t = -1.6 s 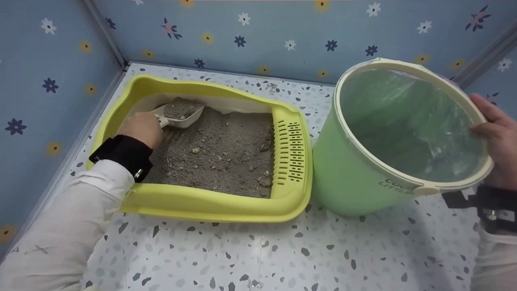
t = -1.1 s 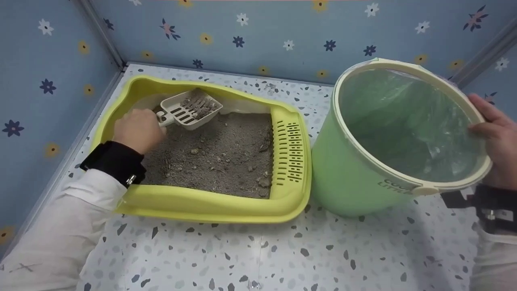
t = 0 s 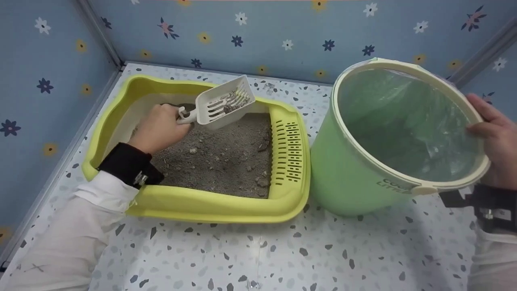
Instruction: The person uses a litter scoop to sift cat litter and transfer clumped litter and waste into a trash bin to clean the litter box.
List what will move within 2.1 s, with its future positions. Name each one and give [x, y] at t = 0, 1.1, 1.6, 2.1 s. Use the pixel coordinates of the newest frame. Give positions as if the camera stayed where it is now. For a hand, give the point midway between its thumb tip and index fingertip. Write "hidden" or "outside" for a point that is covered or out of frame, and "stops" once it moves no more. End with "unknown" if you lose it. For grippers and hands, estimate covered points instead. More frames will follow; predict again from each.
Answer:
white slotted litter scoop: [215, 107] [219, 121] [218, 121] [238, 107]
left hand: [178, 122] [175, 118] [175, 118] [190, 111]

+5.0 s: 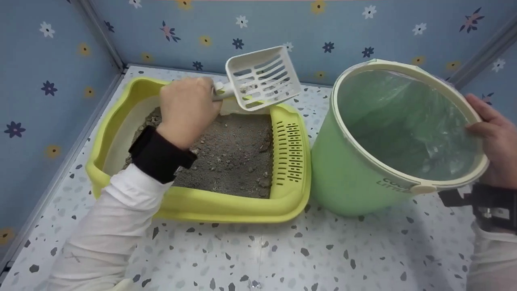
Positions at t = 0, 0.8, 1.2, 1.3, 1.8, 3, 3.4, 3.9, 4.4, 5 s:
white slotted litter scoop: [250, 82] [186, 125] [172, 132] [168, 134] [159, 146] [166, 130] [166, 113] [163, 111] [158, 109] [175, 114]
left hand: [209, 96] [147, 132] [142, 138] [138, 139] [130, 146] [147, 128] [146, 127] [143, 127] [137, 128] [142, 130]

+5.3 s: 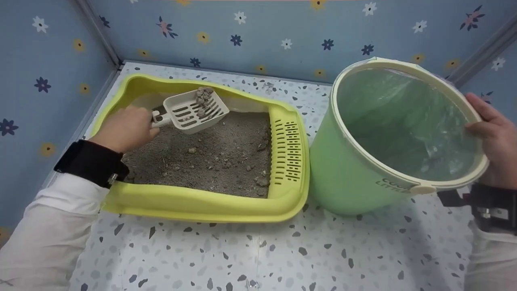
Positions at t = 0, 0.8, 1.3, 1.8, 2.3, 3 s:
white slotted litter scoop: [187, 112] [210, 93] [218, 100] [215, 110] [222, 112] hidden
left hand: [147, 126] [179, 112] [177, 112] [170, 107] [177, 116] unknown

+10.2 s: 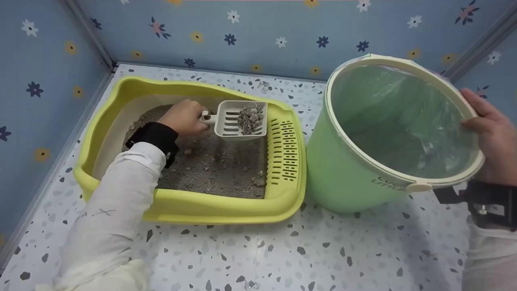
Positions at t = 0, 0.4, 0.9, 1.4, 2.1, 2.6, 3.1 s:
white slotted litter scoop: [233, 120] [230, 108] [228, 103] [239, 110] [243, 115] [238, 119] hidden
left hand: [195, 120] [195, 115] [196, 110] [202, 114] [203, 110] [199, 121] unknown

